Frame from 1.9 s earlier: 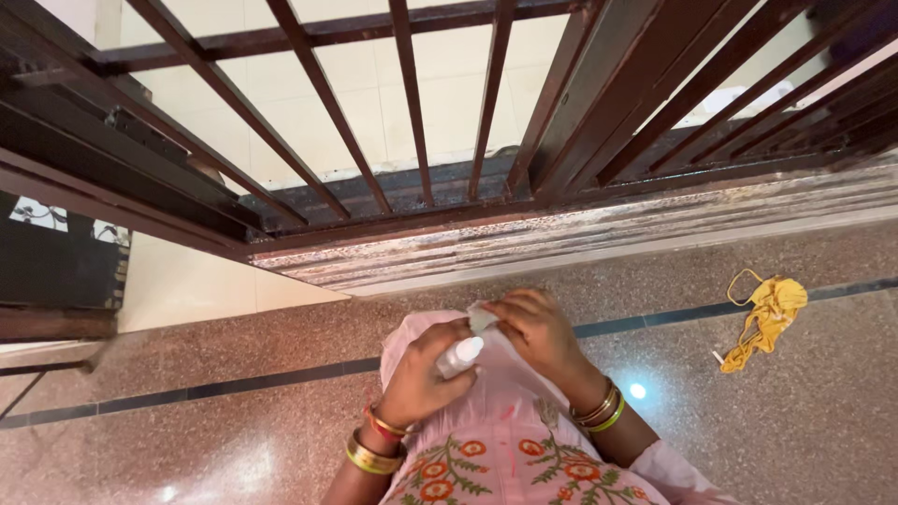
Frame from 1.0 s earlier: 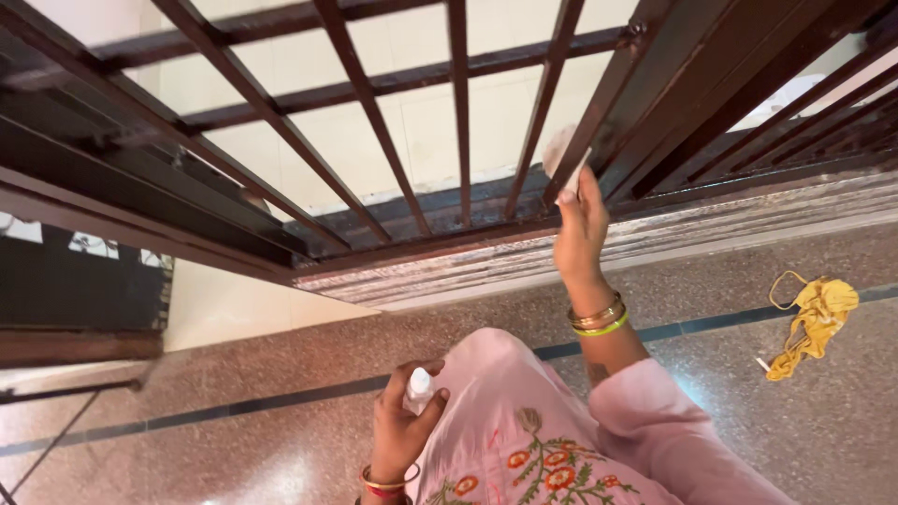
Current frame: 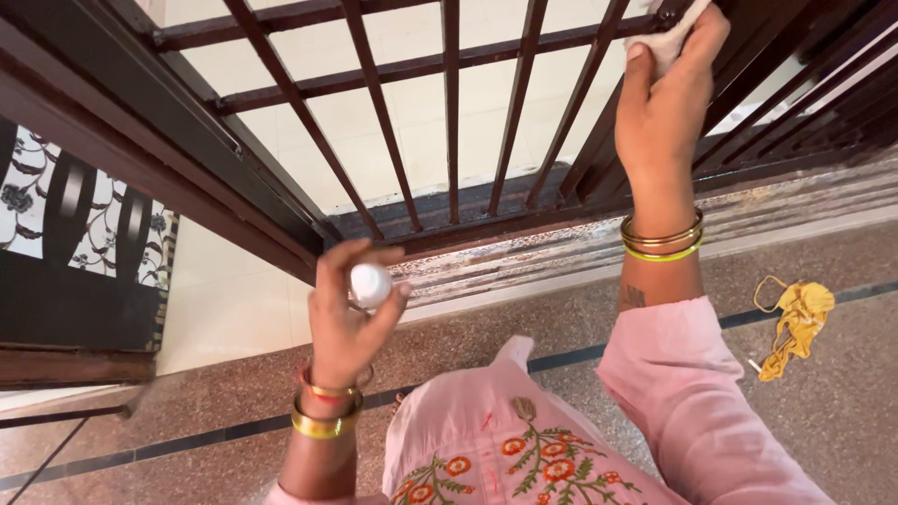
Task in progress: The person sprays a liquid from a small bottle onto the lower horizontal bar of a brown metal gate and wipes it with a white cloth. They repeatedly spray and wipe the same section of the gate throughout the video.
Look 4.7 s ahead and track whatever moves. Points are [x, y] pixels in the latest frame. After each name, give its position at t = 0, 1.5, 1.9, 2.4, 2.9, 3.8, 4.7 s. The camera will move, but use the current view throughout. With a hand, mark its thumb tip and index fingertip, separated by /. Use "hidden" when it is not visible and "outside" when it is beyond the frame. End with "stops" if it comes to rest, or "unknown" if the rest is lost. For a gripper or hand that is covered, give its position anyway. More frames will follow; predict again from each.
small clear spray bottle: [369, 286] [379, 149] [382, 150] [387, 149] [353, 206] [374, 206] [372, 202]
white wiping cloth: [665, 42] [560, 190] [515, 193] [520, 208] [521, 196] [519, 199] [558, 88]
left hand: [406, 280]/[373, 243] [392, 145]/[365, 124] [382, 154]/[361, 123] [383, 156]/[353, 130] [379, 197]/[355, 192] [395, 209]/[372, 192] [394, 206]/[369, 194]
right hand: [649, 50]/[688, 9] [539, 204]/[576, 174] [507, 206]/[532, 187] [509, 216]/[535, 202] [512, 206]/[532, 188] [512, 216]/[530, 185] [564, 64]/[577, 55]

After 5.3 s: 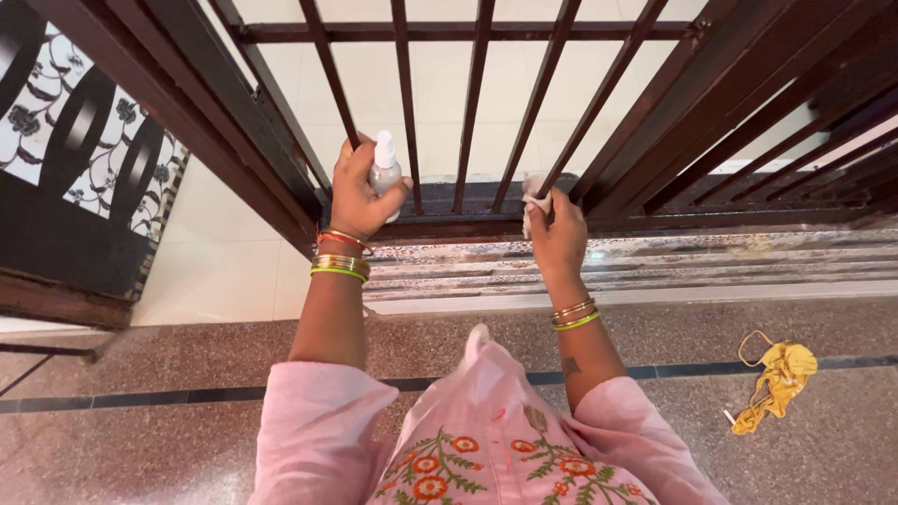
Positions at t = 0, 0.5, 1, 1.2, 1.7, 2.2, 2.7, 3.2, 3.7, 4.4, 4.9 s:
white wiping cloth: [535, 203] [516, 205] [486, 203] [493, 171] [523, 82] [490, 164] [484, 208] [497, 221] [452, 161] [436, 208] [443, 176]
left hand: [404, 181]/[385, 163] [407, 182]/[386, 162] [402, 180]/[382, 160] [400, 181]/[379, 163] [397, 181]/[375, 163] [397, 181]/[376, 163] [402, 181]/[378, 160] [401, 178]/[376, 159] [404, 178]/[380, 157] [392, 188]/[375, 161] [393, 198]/[380, 170]
right hand: [530, 205]/[548, 186] [513, 215]/[520, 195] [485, 199]/[500, 198] [499, 169]/[506, 165] [525, 86]/[532, 51] [494, 157]/[504, 150] [485, 203]/[496, 193] [498, 225]/[509, 218] [455, 163]/[470, 128] [434, 212]/[449, 195] [446, 168]/[456, 166]

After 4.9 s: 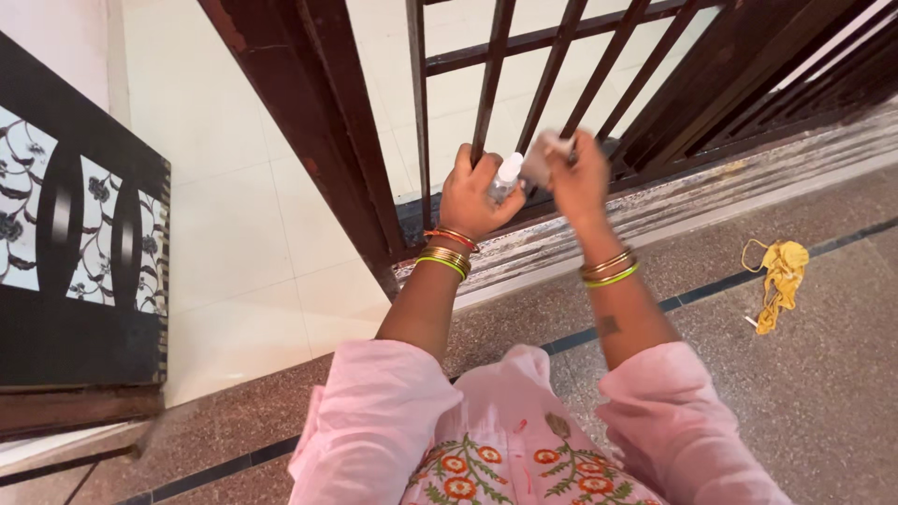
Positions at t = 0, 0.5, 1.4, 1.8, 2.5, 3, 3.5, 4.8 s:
small clear spray bottle: [505, 178] [502, 175] [502, 175] [499, 166] [498, 174] [497, 180] [451, 227] [444, 175]
white wiping cloth: [546, 156] [580, 91] [533, 199] [531, 201] [509, 213] [509, 143] [525, 103] [488, 191]
left hand: [519, 185]/[499, 163] [517, 181]/[498, 162] [518, 179]/[496, 162] [517, 175]/[493, 155] [515, 183]/[494, 159] [520, 196]/[499, 161] [477, 231]/[453, 208] [467, 188]/[447, 152]
right hand: [549, 148]/[556, 144] [592, 70]/[585, 76] [537, 195]/[531, 183] [536, 211]/[544, 181] [498, 202]/[493, 195] [515, 150]/[511, 138] [530, 91]/[525, 85] [494, 203]/[495, 177]

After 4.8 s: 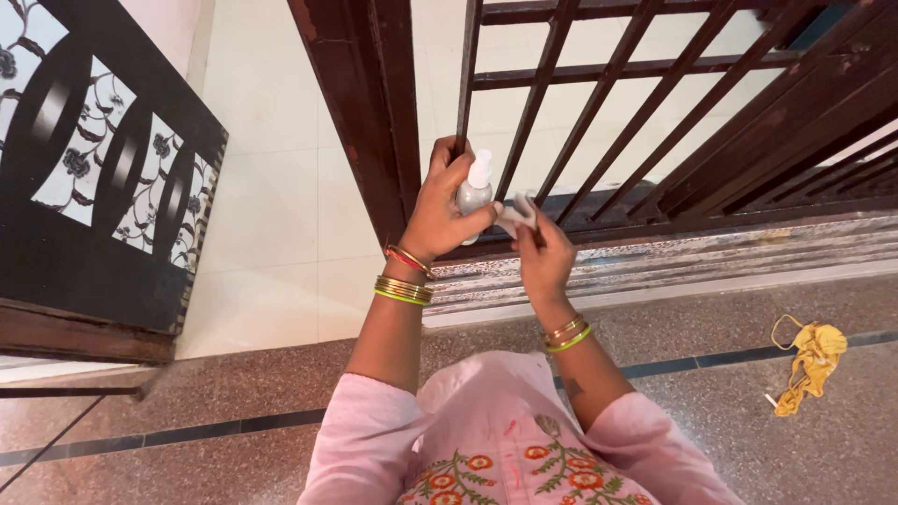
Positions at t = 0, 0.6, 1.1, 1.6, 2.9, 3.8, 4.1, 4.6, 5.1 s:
small clear spray bottle: [474, 192] [473, 191] [473, 194] [475, 193] [367, 329] [337, 349] [358, 328] [431, 231] [493, 194]
white wiping cloth: [516, 215] [495, 220] [531, 113] [510, 188] [437, 224] [444, 116] [452, 190] hidden hidden
left hand: [495, 210]/[482, 171] [494, 209]/[477, 175] [495, 212]/[485, 176] [494, 212]/[487, 175] [387, 356]/[378, 321] [354, 378]/[346, 347] [378, 352]/[385, 304] [454, 247]/[437, 206] [520, 203]/[493, 181]
right hand: [519, 228]/[526, 203] [488, 218]/[487, 208] [542, 102]/[531, 98] [510, 188]/[502, 182] [433, 227]/[446, 219] [447, 100]/[465, 84] [449, 183]/[468, 173] [464, 242]/[461, 233] [459, 251]/[470, 218]

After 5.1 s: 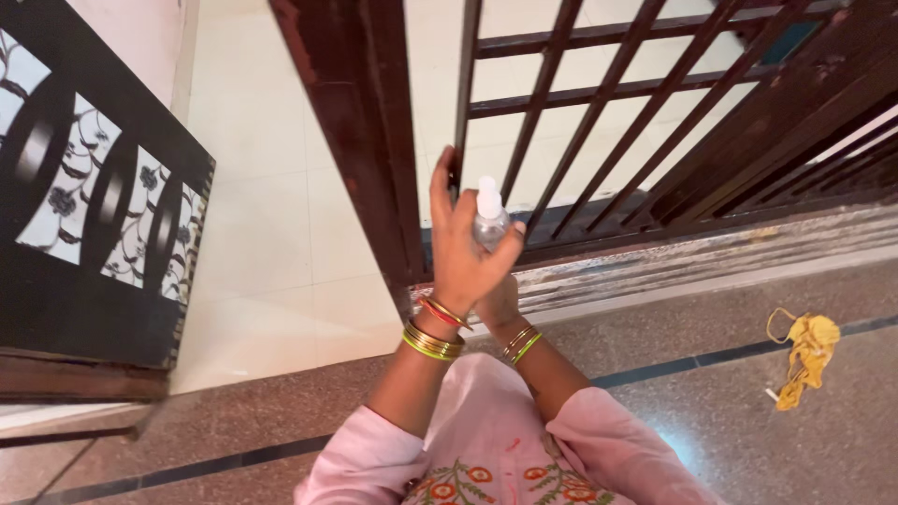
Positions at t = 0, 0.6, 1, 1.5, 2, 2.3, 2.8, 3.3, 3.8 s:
small clear spray bottle: [490, 219] [468, 187] [473, 190] [462, 185] [457, 183] stops
white wiping cloth: hidden [506, 257] [481, 260] [606, 226] [624, 223] [620, 227] [622, 209] [621, 210] [641, 233]
left hand: [516, 226]/[488, 206] [489, 182]/[461, 170] [494, 178]/[466, 170] [491, 168]/[457, 165] [485, 170]/[452, 165] [485, 168]/[451, 168] [492, 163]/[452, 164] [484, 166]/[452, 163] [480, 165]/[452, 160]
right hand: [457, 272]/[466, 238] [504, 267]/[493, 247] [472, 290]/[470, 246] [583, 256]/[596, 222] [596, 255]/[619, 207] [597, 261]/[610, 212] [589, 243]/[610, 186] [593, 244]/[606, 193] [626, 256]/[622, 218]

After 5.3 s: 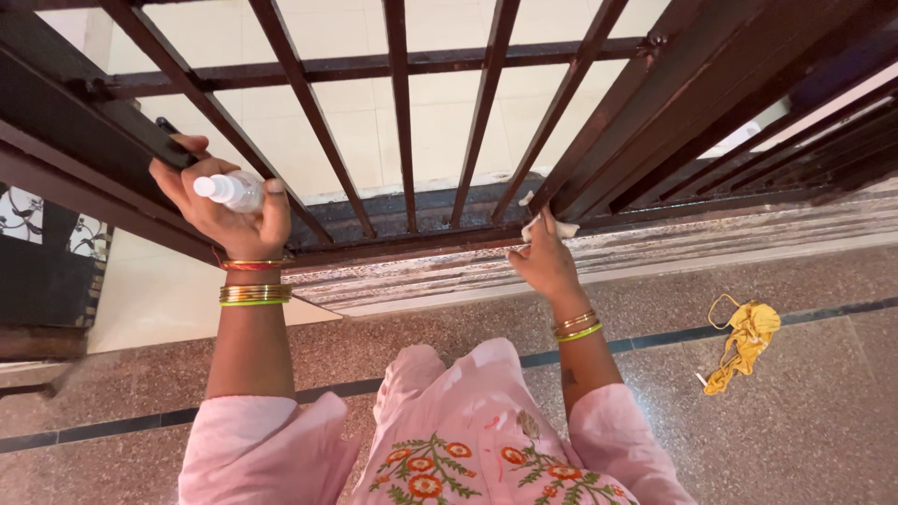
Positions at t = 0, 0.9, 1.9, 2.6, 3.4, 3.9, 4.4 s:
small clear spray bottle: [234, 191] [234, 193] [240, 209] [246, 224] [255, 237] [256, 242] [241, 229]
white wiping cloth: [547, 224] [535, 234] [468, 265] [338, 275] hidden hidden [462, 262]
left hand: [277, 170]/[230, 168] [273, 173]/[229, 171] [275, 189]/[230, 181] [273, 209]/[227, 196] [274, 237]/[227, 207] [271, 247]/[237, 215] [259, 229]/[216, 200]
right hand: [511, 253]/[533, 207] [522, 251]/[533, 228] [429, 289]/[466, 251] [310, 321]/[320, 277] [268, 316]/[281, 304] [364, 287]/[372, 279] [432, 278]/[470, 248]

